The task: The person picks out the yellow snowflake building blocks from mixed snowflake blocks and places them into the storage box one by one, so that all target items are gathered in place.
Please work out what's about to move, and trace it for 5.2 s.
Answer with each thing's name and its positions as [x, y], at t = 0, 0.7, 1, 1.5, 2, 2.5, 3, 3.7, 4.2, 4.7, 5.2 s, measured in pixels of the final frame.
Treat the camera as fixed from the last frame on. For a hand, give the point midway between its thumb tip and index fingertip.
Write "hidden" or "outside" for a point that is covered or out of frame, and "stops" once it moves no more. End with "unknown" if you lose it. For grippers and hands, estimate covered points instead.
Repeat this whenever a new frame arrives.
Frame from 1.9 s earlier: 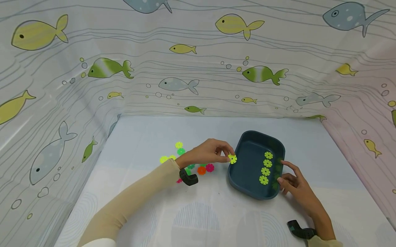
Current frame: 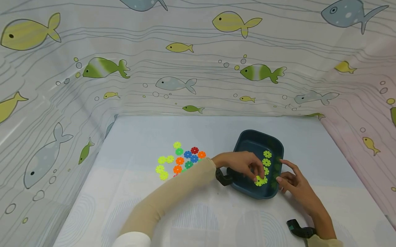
yellow snowflake block: [259, 181] [260, 188] stops
left hand: [257, 181] [259, 188] [259, 189] [259, 189] [256, 171] [221, 154] [189, 154] [163, 159] [155, 167] stops

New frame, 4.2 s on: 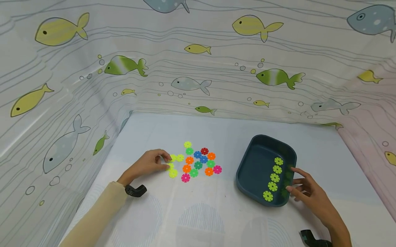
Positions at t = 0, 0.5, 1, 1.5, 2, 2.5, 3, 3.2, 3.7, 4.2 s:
yellow snowflake block: [170, 167] [170, 166] [169, 167] [172, 164] [180, 159] [190, 155] [200, 154] [206, 153] [220, 152] [236, 153]
left hand: [166, 165] [165, 167] [164, 166] [168, 163] [177, 159] [187, 156] [197, 154] [202, 153] [217, 152] [232, 153]

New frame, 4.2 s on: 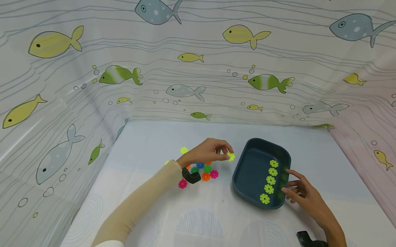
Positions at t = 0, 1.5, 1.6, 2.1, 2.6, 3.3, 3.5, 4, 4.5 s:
yellow snowflake block: [231, 156] [271, 160] [272, 160] [270, 159] [266, 160] stops
left hand: [227, 157] [268, 158] [269, 159] [267, 158] [264, 158] [269, 157] [269, 155] [259, 156] [237, 151]

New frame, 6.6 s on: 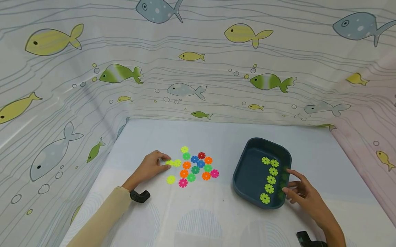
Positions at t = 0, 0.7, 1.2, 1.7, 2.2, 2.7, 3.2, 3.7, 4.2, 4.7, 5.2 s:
yellow snowflake block: [170, 163] [169, 164] [169, 163] [175, 159] [179, 158] [187, 157] [195, 155] [204, 154] [214, 154] [226, 157] [241, 164]
left hand: [166, 164] [165, 165] [166, 162] [171, 158] [177, 158] [183, 157] [192, 156] [201, 155] [211, 156] [223, 159] [238, 164]

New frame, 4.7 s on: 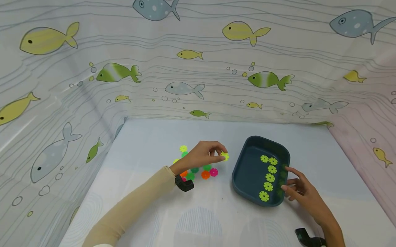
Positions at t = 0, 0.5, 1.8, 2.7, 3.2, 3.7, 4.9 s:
yellow snowflake block: [225, 156] [240, 162] [265, 163] [268, 166] [264, 167] stops
left hand: [222, 158] [237, 163] [264, 164] [267, 166] [264, 168] [263, 168] [253, 161]

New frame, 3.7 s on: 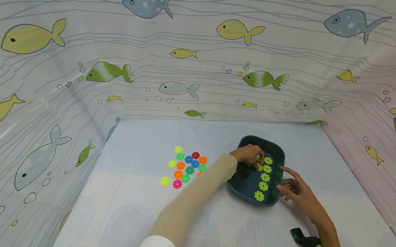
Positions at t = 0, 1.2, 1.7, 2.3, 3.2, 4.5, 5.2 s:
yellow snowflake block: [179, 150] [179, 150] [179, 150] [179, 150] [179, 150] [179, 149] [192, 147]
left hand: [258, 168] [249, 162] [221, 156] [188, 150] [174, 150] [176, 149] [190, 148]

